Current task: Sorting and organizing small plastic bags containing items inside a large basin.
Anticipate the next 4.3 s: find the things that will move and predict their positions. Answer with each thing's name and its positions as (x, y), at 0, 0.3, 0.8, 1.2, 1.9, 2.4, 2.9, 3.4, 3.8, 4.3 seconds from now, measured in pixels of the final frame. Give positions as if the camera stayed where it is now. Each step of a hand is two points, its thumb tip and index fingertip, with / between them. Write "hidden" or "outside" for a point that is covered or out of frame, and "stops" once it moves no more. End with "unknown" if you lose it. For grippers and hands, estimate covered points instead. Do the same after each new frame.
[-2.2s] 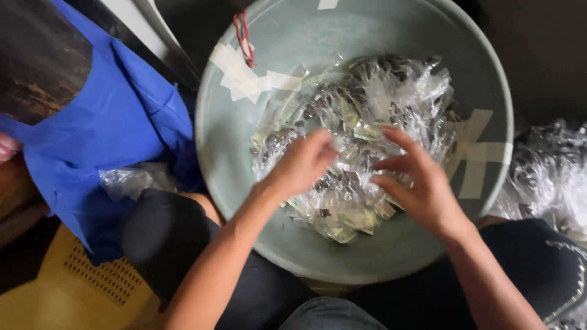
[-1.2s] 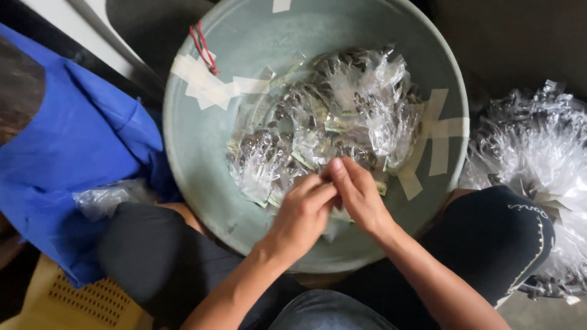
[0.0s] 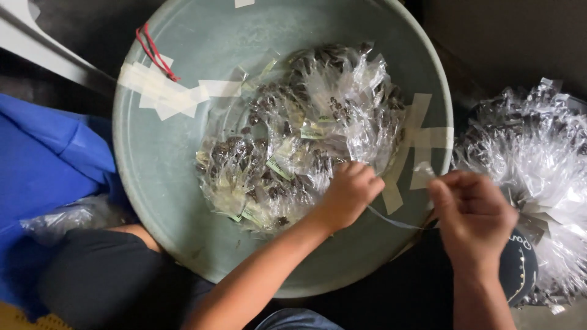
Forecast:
thin clear plastic tie strip: (404, 223) (445, 164) (378, 196) (323, 203) (340, 201) (329, 211) (319, 210) (283, 190) (284, 201) (347, 223)
bunch of small clear packets with labels: (369, 138) (373, 134) (310, 192) (305, 191) (307, 206) (306, 206) (296, 207) (290, 209) (292, 227) (308, 228)
left hand: (372, 185)/(371, 187) (376, 161)/(379, 165) (300, 195)/(304, 187) (314, 212)/(317, 210) (299, 208)/(302, 199) (310, 211)/(317, 198) (300, 202)/(303, 200) (261, 183)/(266, 185) (243, 163)/(239, 167) (306, 182)/(309, 182)
right hand: (432, 185)/(441, 182) (456, 176)/(462, 172) (370, 197)/(376, 187) (327, 213)/(328, 203) (333, 201)/(337, 202) (318, 201)/(317, 203) (309, 204)/(309, 204) (320, 197)/(322, 203) (320, 236)/(319, 234) (362, 235)/(386, 239)

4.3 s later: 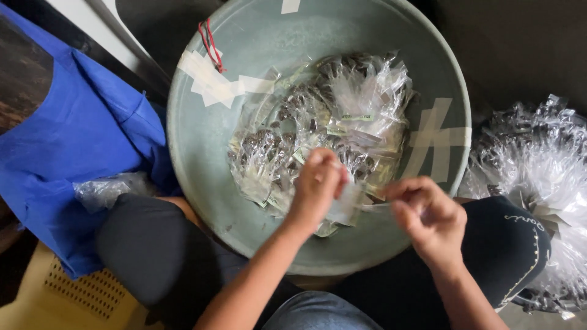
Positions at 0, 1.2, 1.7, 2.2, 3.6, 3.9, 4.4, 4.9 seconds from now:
thin clear plastic tie strip: (376, 202) (461, 213) (452, 212) (397, 177) (425, 194) (417, 176) (381, 175) (375, 189)
bunch of small clear packets with labels: (344, 200) (401, 207) (405, 203) (382, 177) (383, 191) (381, 187) (371, 178) (370, 186)
left hand: (338, 165)/(340, 166) (339, 188)/(355, 183) (379, 153)/(380, 151) (375, 183)/(385, 175) (348, 137)/(348, 140) (357, 153)/(359, 146) (370, 182)/(383, 172) (364, 187)/(367, 184)
right hand: (391, 211)/(413, 215) (503, 209)/(502, 205) (465, 214)/(465, 213) (395, 181)/(393, 181) (441, 191)/(439, 189) (414, 187)/(415, 181) (384, 178)/(385, 177) (390, 206)/(394, 194)

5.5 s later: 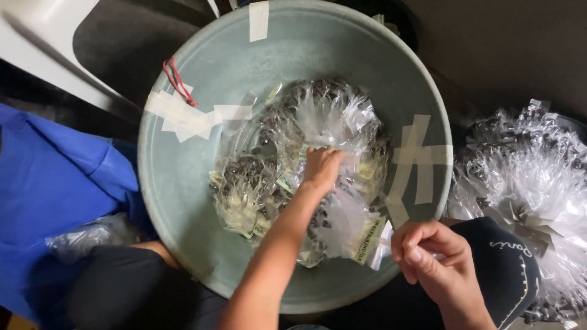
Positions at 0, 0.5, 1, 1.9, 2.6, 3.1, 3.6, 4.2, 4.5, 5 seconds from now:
thin clear plastic tie strip: (389, 242) (388, 212) (355, 216) (383, 218) (382, 213) hidden hidden (373, 232) (370, 238) (373, 227)
bunch of small clear packets with labels: (350, 229) (357, 230) (346, 224) (350, 217) (346, 212) (327, 222) (329, 219) (324, 218) (335, 220) (340, 218)
left hand: (341, 154)/(338, 164) (338, 191)/(344, 179) (349, 220)/(359, 212) (329, 172)/(333, 169) (306, 178)/(308, 172) (331, 218)/(336, 197) (334, 219)/(341, 211) (365, 236)/(363, 230) (291, 154)/(293, 159) (289, 133)/(290, 124)
right hand: (410, 248)/(408, 248) (388, 228)/(388, 219) (361, 218)/(359, 217) (394, 221)/(393, 222) (382, 219)/(381, 214) (340, 206)/(337, 204) (339, 221)/(336, 214) (376, 241)/(374, 235) (387, 243)/(386, 241) (382, 232)/(380, 229)

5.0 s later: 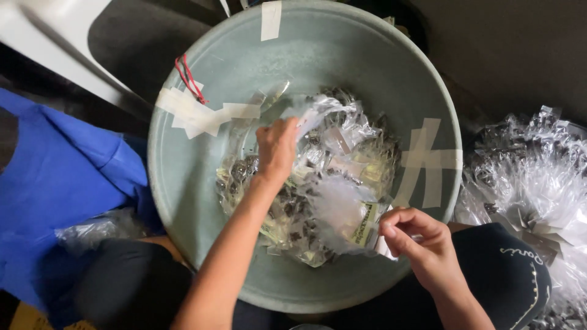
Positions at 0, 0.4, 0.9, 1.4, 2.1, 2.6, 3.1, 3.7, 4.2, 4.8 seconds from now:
thin clear plastic tie strip: (380, 225) (370, 226) (357, 227) (343, 228) (369, 273) (379, 237) hidden hidden (347, 208) (393, 259)
bunch of small clear packets with labels: (347, 215) (326, 231) (329, 218) (335, 222) (344, 239) (346, 234) (339, 230) (340, 229) (342, 231) (371, 247)
left hand: (298, 130)/(299, 121) (314, 196)/(323, 183) (330, 217)/(344, 205) (328, 229)/(329, 229) (338, 149)/(342, 144) (323, 135)/(323, 131) (342, 202)/(345, 185) (345, 206)/(350, 203) (343, 203)/(344, 207) (363, 228)/(364, 229)
right hand: (388, 231)/(386, 228) (350, 215)/(349, 211) (348, 208)/(346, 212) (358, 235)/(358, 226) (374, 298)/(374, 293) (385, 238)/(381, 235) (351, 197)/(350, 200) (348, 209)/(346, 207) (354, 220)/(353, 209) (421, 271)/(421, 269)

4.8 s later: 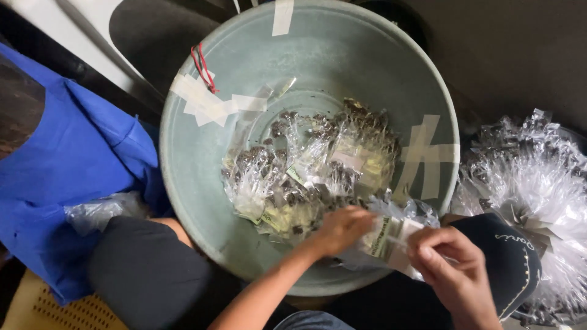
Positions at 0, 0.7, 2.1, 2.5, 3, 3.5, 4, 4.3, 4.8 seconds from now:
thin clear plastic tie strip: (398, 241) (410, 236) (383, 233) (386, 241) (390, 251) (369, 220) (348, 187) (383, 141) (465, 98)
bunch of small clear packets with labels: (376, 234) (374, 225) (367, 215) (367, 236) (365, 228) (335, 222) (340, 210) (360, 190) (421, 157)
left hand: (367, 217)/(368, 220) (293, 155)/(293, 162) (376, 231)/(380, 233) (349, 159)/(349, 165) (310, 136)/(316, 134) (336, 180)/(342, 171) (346, 191)/(350, 188) (369, 134)/(372, 132) (397, 144)/(391, 112)
right hand: (425, 251)/(424, 250) (424, 242)/(420, 235) (387, 241)/(383, 230) (401, 296)/(401, 299) (404, 268)/(401, 265) (353, 193)/(353, 192) (350, 197)/(357, 199) (397, 155)/(408, 148) (513, 77)/(520, 73)

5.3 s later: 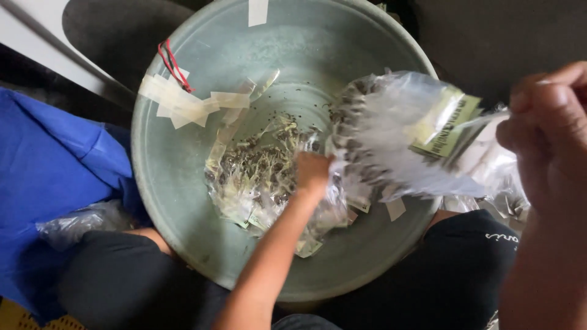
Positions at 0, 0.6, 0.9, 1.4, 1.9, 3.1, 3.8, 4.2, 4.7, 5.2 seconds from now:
thin clear plastic tie strip: (486, 119) (349, 154) (342, 153) (329, 152) (313, 149) (335, 146) (302, 158) (303, 157) (314, 158) (304, 170)
bunch of small clear packets with labels: (413, 136) (343, 184) (325, 177) (318, 186) (292, 174) (315, 181) (297, 191) (288, 185) stops
left hand: (325, 155)/(324, 156) (290, 125)/(294, 116) (310, 156)/(318, 145) (304, 163)/(308, 159) (321, 207)/(292, 127) (280, 179)/(280, 178) (305, 166)/(307, 169) (292, 157)/(301, 157) (300, 169)/(310, 166) (297, 185)/(294, 191)
right hand: (551, 91)/(542, 98) (346, 160)/(346, 153) (320, 160)/(319, 157) (315, 171)/(315, 164) (321, 146)/(318, 150) (335, 142)/(340, 149) (305, 173)/(317, 136) (311, 165)/(308, 161) (322, 154)/(333, 146) (314, 174)/(315, 165)

